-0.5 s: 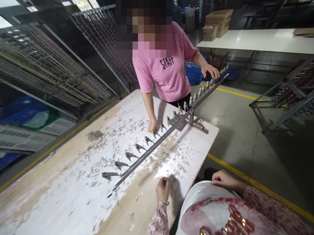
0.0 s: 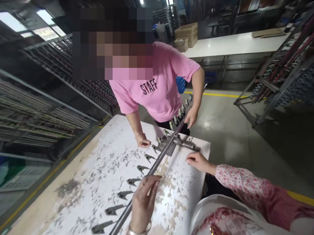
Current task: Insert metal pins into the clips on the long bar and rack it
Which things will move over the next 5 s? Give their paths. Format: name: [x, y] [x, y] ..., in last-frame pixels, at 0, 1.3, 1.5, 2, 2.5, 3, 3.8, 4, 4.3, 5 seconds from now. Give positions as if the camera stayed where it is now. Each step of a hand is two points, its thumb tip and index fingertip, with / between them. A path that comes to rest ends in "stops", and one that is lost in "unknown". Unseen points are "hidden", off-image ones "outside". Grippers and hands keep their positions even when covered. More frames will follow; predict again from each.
long metal bar with clips: [171, 141] [173, 147] [173, 148] [174, 149] [175, 148] [175, 148] [174, 146] [175, 148] [175, 148] [175, 144]
small metal pin: [161, 179] [157, 140] [161, 135] [165, 133] [168, 133] hidden hidden hidden hidden hidden
small metal pin: hidden hidden hidden hidden hidden hidden [160, 155] [158, 148] [163, 144] hidden
left hand: [159, 184]/[161, 180] [156, 140]/[155, 140] [160, 136]/[158, 134] [163, 133]/[164, 132] [166, 134]/[168, 134] [153, 157]/[154, 156] [159, 155]/[159, 156] [157, 149]/[157, 149] [161, 145]/[161, 145] [153, 149]/[154, 147]
right hand: [187, 161]/[186, 164] [173, 142]/[173, 138] [169, 142]/[171, 139] [169, 142]/[170, 139] [169, 142]/[171, 139] [175, 145]/[174, 144] [169, 153]/[171, 149] [168, 154]/[172, 151] [170, 152]/[171, 150] [172, 152]/[173, 148]

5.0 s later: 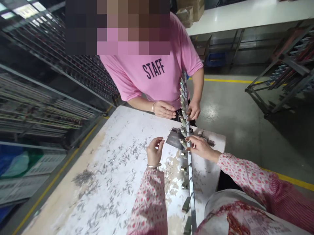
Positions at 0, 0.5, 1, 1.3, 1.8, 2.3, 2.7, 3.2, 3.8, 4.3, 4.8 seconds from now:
small metal pin: hidden hidden [171, 157] [176, 155] [183, 153] hidden hidden hidden hidden hidden hidden
small metal pin: hidden hidden hidden hidden hidden hidden hidden [163, 168] [182, 168] hidden hidden
left hand: [164, 143]/[164, 141] [170, 161]/[170, 161] [167, 157]/[169, 157] [172, 156]/[173, 155] [179, 154]/[181, 154] [162, 156]/[162, 153] [168, 168]/[167, 168] [162, 167]/[162, 168] [177, 170]/[180, 168] [165, 161]/[166, 157] [161, 164]/[161, 168]
right hand: [186, 148]/[187, 143] [186, 162]/[186, 154] [182, 161]/[185, 155] [183, 159]/[186, 156] [183, 159]/[187, 157] [187, 160]/[188, 154] [190, 176]/[188, 166] [183, 174]/[185, 165] [185, 170]/[188, 168] [186, 174]/[187, 166] [193, 194]/[191, 181]

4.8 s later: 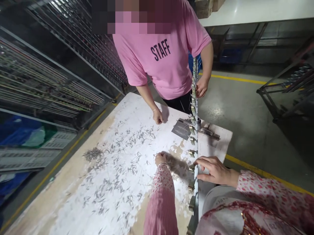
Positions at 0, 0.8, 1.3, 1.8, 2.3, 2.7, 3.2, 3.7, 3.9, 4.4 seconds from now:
long metal bar with clips: [195, 127] [196, 129] [196, 132] [197, 132] [197, 130] [196, 129] [197, 131] [197, 133] stops
small metal pin: hidden [173, 160] [189, 166] [191, 164] hidden hidden hidden hidden hidden hidden
small metal pin: hidden hidden hidden hidden hidden [173, 163] [190, 186] hidden hidden hidden
left hand: [165, 151]/[164, 155] [171, 162]/[171, 159] [185, 167]/[187, 164] [184, 162]/[187, 157] [177, 159]/[175, 161] [174, 162]/[171, 164] [184, 186]/[187, 185] [175, 170]/[175, 165] [174, 169]/[173, 168] [176, 175]/[173, 176]
right hand: [198, 177]/[195, 166] [191, 171]/[193, 165] [190, 168]/[193, 166] [190, 173]/[193, 166] [202, 191]/[197, 178] [190, 189]/[191, 177] [191, 183]/[192, 178] [193, 189]/[193, 177] [205, 194]/[204, 185] [195, 205]/[195, 188]

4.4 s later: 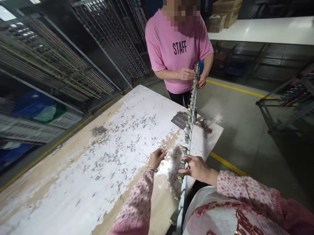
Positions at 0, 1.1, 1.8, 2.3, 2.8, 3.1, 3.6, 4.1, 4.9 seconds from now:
small metal pin: [166, 152] [186, 164] hidden hidden hidden hidden hidden hidden hidden
small metal pin: hidden hidden hidden hidden hidden [177, 170] [191, 181] hidden hidden
left hand: [168, 153]/[165, 155] [186, 166]/[188, 164] [186, 156]/[184, 154] [174, 162]/[174, 161] unknown
right hand: [179, 171]/[181, 162] [184, 170]/[184, 165] [198, 188]/[194, 176] [188, 186]/[189, 177] [191, 186]/[191, 177] [190, 184]/[190, 177] [189, 183]/[190, 177] [190, 187]/[190, 177] [190, 208]/[191, 192]

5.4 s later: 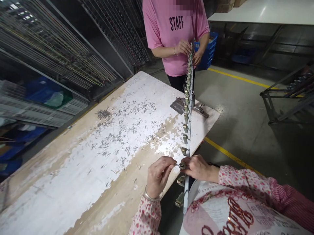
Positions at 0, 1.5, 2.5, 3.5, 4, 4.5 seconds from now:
long metal bar with clips: [189, 106] [189, 106] [190, 111] [191, 113] [191, 114] [191, 116]
small metal pin: hidden hidden [166, 175] [178, 178] hidden hidden
left hand: [172, 165]/[176, 165] [172, 156]/[169, 158] [165, 178]/[165, 176] [175, 175]/[175, 177] [170, 169]/[172, 164] [170, 155]/[169, 157]
right hand: [180, 171]/[182, 165] [190, 195]/[186, 177] [181, 184]/[183, 176] [180, 181]/[183, 174] [180, 185]/[183, 174] [189, 213]/[190, 194]

